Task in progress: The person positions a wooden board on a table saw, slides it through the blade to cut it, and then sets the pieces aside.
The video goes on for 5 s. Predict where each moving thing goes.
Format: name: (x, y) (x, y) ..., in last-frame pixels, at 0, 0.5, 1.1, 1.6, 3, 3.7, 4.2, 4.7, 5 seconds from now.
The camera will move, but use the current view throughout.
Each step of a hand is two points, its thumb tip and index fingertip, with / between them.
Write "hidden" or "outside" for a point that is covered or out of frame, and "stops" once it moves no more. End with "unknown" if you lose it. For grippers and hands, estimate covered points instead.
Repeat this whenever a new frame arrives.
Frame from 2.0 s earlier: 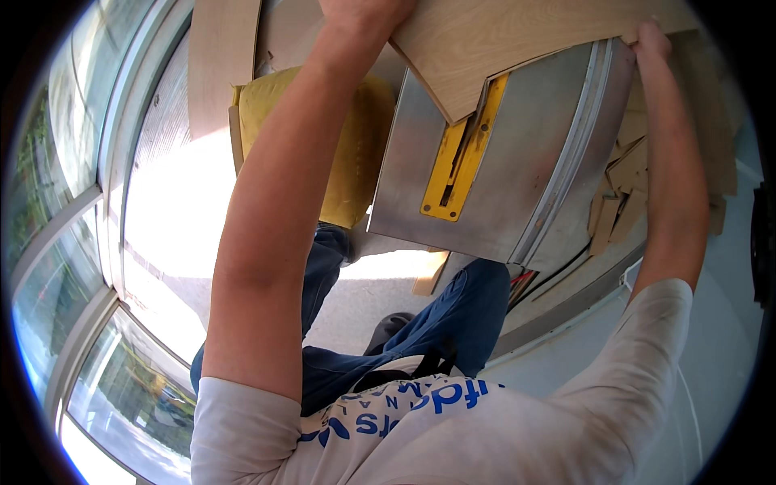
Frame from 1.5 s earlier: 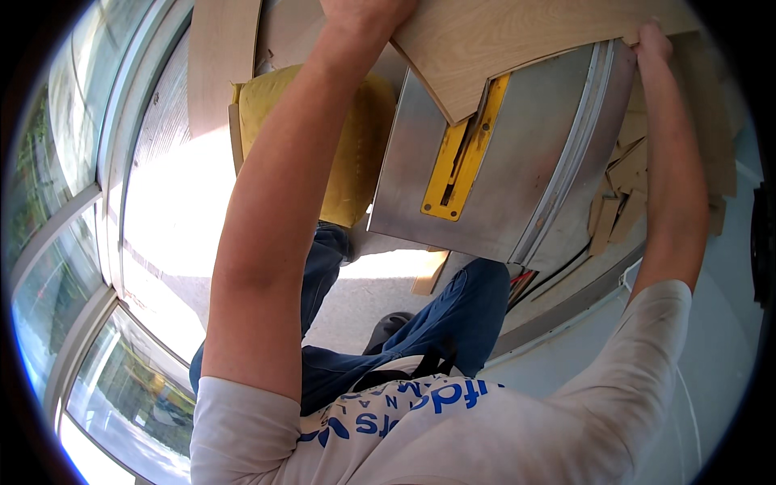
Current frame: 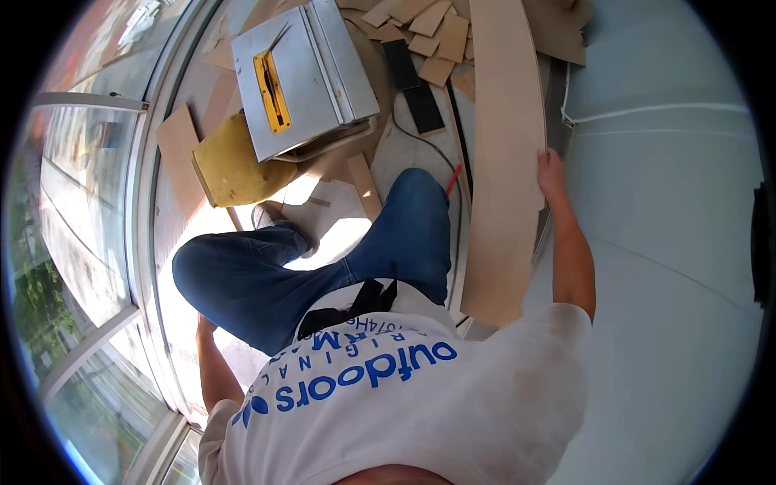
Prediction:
notched light wood plank: (509, 152) (495, 138) (458, 102) stops
wide light wood plank: (200, 221) (200, 221) (200, 221) (200, 221) (157, 185) (188, 186) (222, 120) (245, 83) (233, 46)
left hand: (216, 296)/(208, 287) (243, 331)/(238, 325) (269, 306)/(266, 304) (246, 290)/(241, 288) (129, 252)/(145, 257) (144, 316)/(152, 331) (181, 215)/(186, 227) (202, 199)/(213, 209) (184, 156)/(195, 161)
right hand: (541, 147)/(542, 149) (518, 166)/(521, 168) (417, 65)/(417, 53) (300, 16)/(293, 16) (217, 228)/(218, 206) (213, 153)/(214, 151) (232, 207)/(234, 197) (253, 211)/(257, 193) (240, 148)/(248, 129)

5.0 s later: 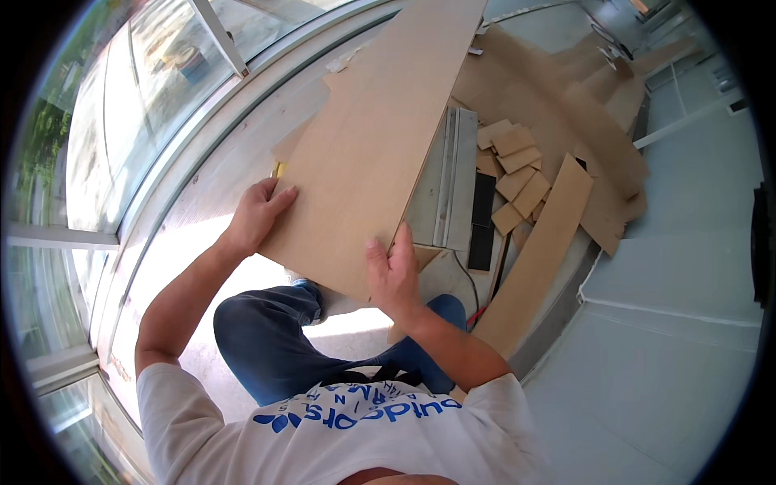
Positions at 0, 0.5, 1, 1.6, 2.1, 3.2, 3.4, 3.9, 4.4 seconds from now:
wide light wood plank: (390, 109) (420, 59) (419, 67) (421, 83) (428, 107) (430, 118) stops
left hand: (295, 186)/(295, 193) (387, 90)/(370, 94) (380, 99)/(366, 94) (390, 107)/(377, 94) (387, 110)/(377, 97) stops
right hand: (372, 235)/(381, 217) (443, 111)/(445, 121) (444, 113)/(451, 120) (453, 121)/(457, 120) (455, 129)/(458, 129) stops

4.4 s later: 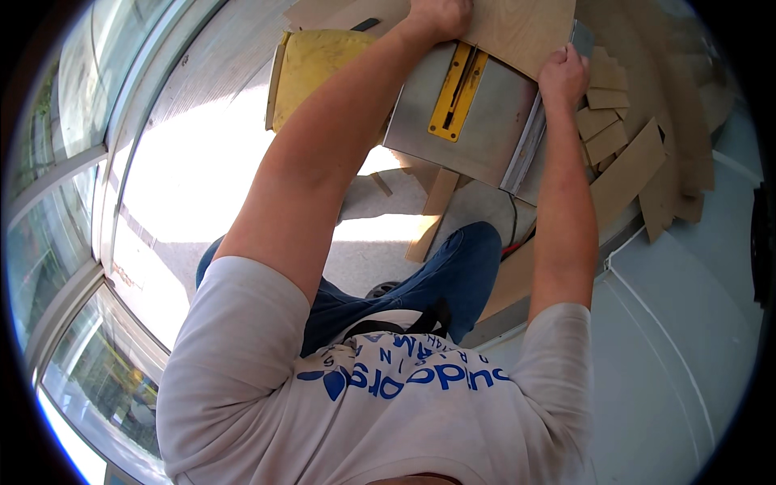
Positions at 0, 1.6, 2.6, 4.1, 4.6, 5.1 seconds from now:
wide light wood plank: (525, 15) (519, 16) (513, 12) (512, 23) (510, 32) (511, 24)
left hand: outside (458, 18)/outside (451, 41)/(440, 10) (431, 89)/(421, 53) stops
right hand: (560, 48)/(563, 43) (549, 71)/(556, 63) (543, 93)/(553, 83) (524, 136)/(535, 124) (525, 132)/(538, 119) (524, 131)/(533, 124)

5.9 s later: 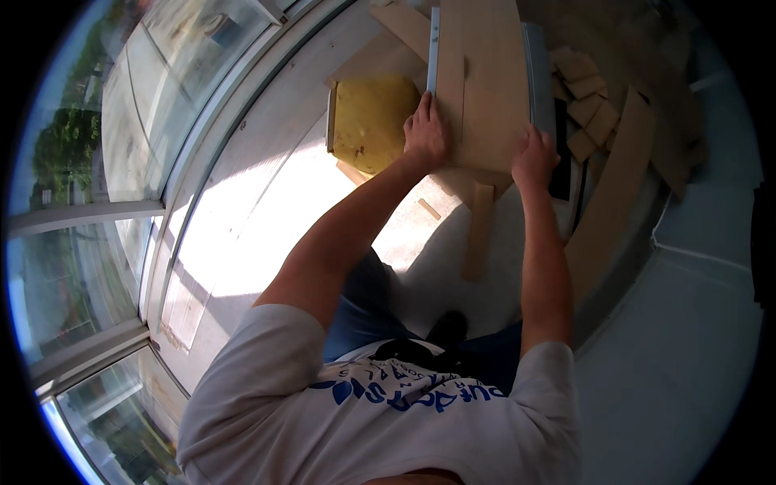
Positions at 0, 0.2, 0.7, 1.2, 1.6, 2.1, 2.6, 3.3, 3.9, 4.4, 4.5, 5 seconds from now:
wide light wood plank: (483, 42) (478, 43) (481, 48) (482, 50) (483, 56) (483, 63) (484, 69) (483, 78) (482, 84) (481, 91) (481, 92) (480, 99)
right hand: (522, 137)/(530, 126) (523, 148)/(547, 143) (481, 150)/(471, 151) (481, 157)/(470, 155) (483, 162)/(469, 159) (480, 172)/(468, 168) (478, 185)/(466, 183) (477, 203)/(464, 202) (475, 219)/(461, 218) (473, 234)/(459, 233) (472, 236)/(458, 235) (469, 251)/(457, 247)

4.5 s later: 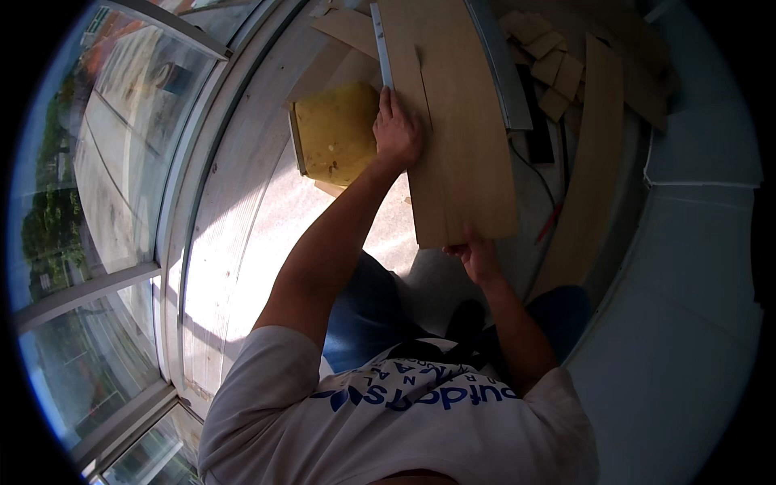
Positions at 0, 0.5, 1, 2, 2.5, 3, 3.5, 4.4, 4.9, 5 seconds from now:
wide light wood plank: (443, 74) (444, 81) (447, 89) (444, 95) (446, 101) (448, 110) (451, 120) (454, 133) stops
right hand: (470, 224)/(455, 225) (470, 239)/(457, 238) (457, 278)/(452, 282) (504, 190)/(515, 181) (505, 204)/(517, 193) (505, 218)/(513, 204) (506, 232)/(517, 218) (507, 252)/(520, 239) stops

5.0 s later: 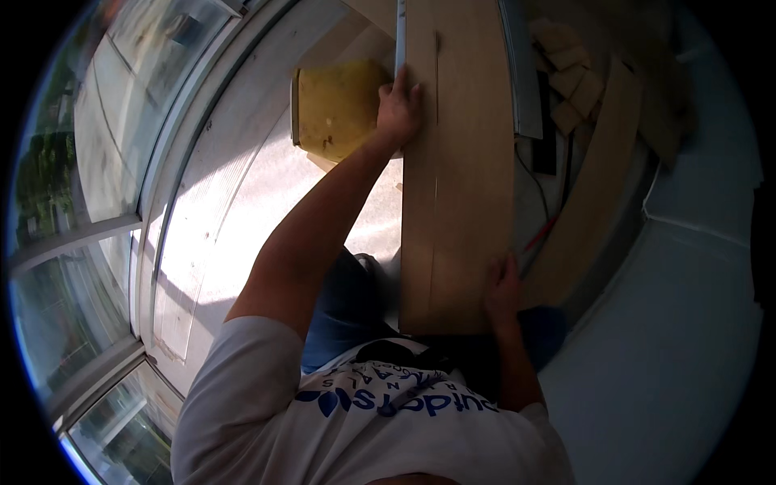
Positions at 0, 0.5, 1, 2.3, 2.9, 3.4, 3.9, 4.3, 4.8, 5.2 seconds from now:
wide light wood plank: (460, 129) (465, 127) (460, 136) (461, 149) (460, 154) (459, 159) (459, 167) (459, 175) (458, 186) (458, 194)
right hand: (492, 261)/(506, 250) (493, 204)/(506, 192) (490, 200)/(506, 187) (490, 221)/(513, 208) (488, 231)/(512, 218) (487, 242)/(510, 230) (484, 254)/(509, 240) (482, 268)/(507, 253) (479, 284)/(504, 269) (477, 294)/(503, 277)

